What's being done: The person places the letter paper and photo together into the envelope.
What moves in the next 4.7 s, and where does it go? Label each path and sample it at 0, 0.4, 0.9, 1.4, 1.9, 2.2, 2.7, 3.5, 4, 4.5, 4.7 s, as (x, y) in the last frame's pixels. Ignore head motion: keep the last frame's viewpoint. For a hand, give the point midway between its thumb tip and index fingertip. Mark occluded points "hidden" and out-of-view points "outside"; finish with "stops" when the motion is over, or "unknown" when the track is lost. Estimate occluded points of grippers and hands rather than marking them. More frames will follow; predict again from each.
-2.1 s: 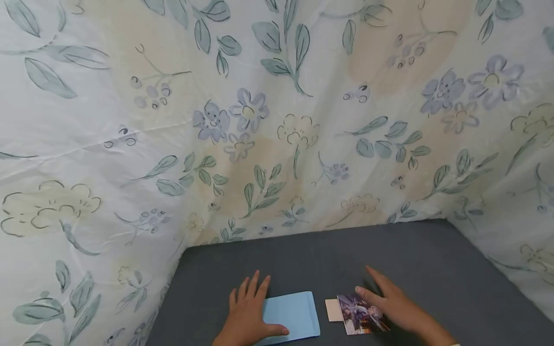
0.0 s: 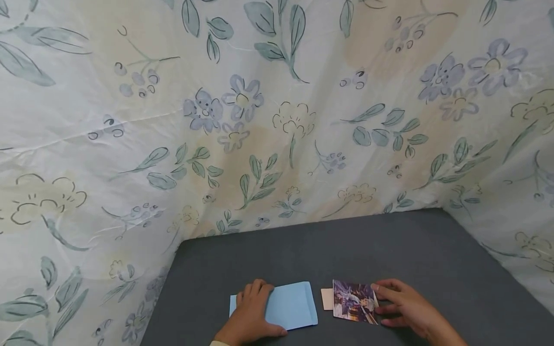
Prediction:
colorful photo: (355, 302) (352, 307) (345, 304) (342, 294) (338, 295) (338, 295) (335, 294) (331, 296) (328, 301) stops
right hand: (378, 285) (378, 292) (372, 292) (364, 288) (360, 289) (360, 289) (356, 288) (348, 286) (344, 291) (340, 291) (339, 291)

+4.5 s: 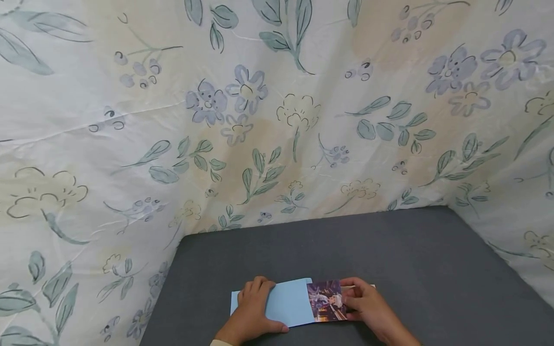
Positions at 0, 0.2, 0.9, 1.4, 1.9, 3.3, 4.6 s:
colorful photo: (326, 301) (324, 300) (321, 300) (320, 301) (317, 304) (314, 303) (312, 297)
right hand: (342, 292) (340, 292) (333, 291) (331, 293) (327, 296) (317, 298) (309, 294)

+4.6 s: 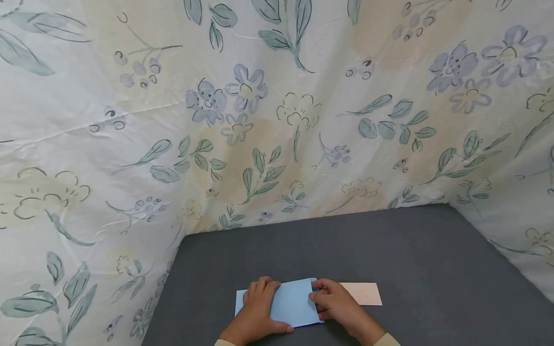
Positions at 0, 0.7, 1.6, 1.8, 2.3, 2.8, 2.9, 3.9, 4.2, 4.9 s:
folded pink letter paper: (358, 293) (358, 293) (358, 293) (358, 293) (358, 293) (358, 293) (358, 293) (348, 303) (350, 304) (354, 289)
right hand: (311, 293) (314, 298) (328, 287) (337, 284) (361, 279) (379, 279) (382, 278) (384, 281) (381, 280) (374, 286)

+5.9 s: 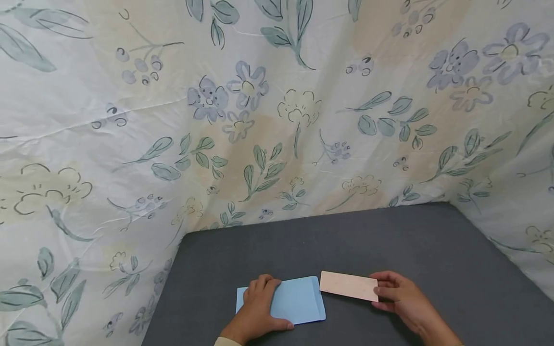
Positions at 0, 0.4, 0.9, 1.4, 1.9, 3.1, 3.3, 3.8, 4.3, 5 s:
folded pink letter paper: (349, 285) (344, 284) (342, 284) (341, 291) (338, 294) (335, 297) (334, 298) (331, 296) stops
right hand: (372, 285) (367, 284) (365, 285) (362, 290) (356, 289) (350, 292) (348, 292) (343, 291) (341, 288) (336, 291)

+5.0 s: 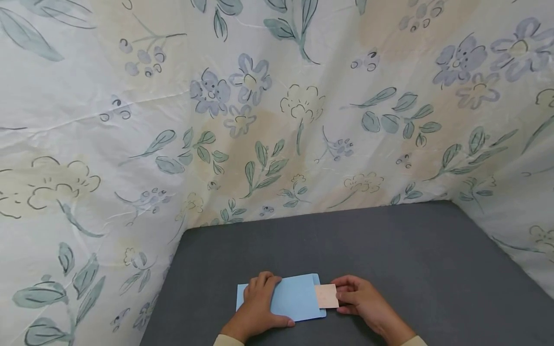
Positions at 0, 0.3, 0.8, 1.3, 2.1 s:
right hand: (335, 291) (335, 290) (331, 289) (328, 290) (317, 290)

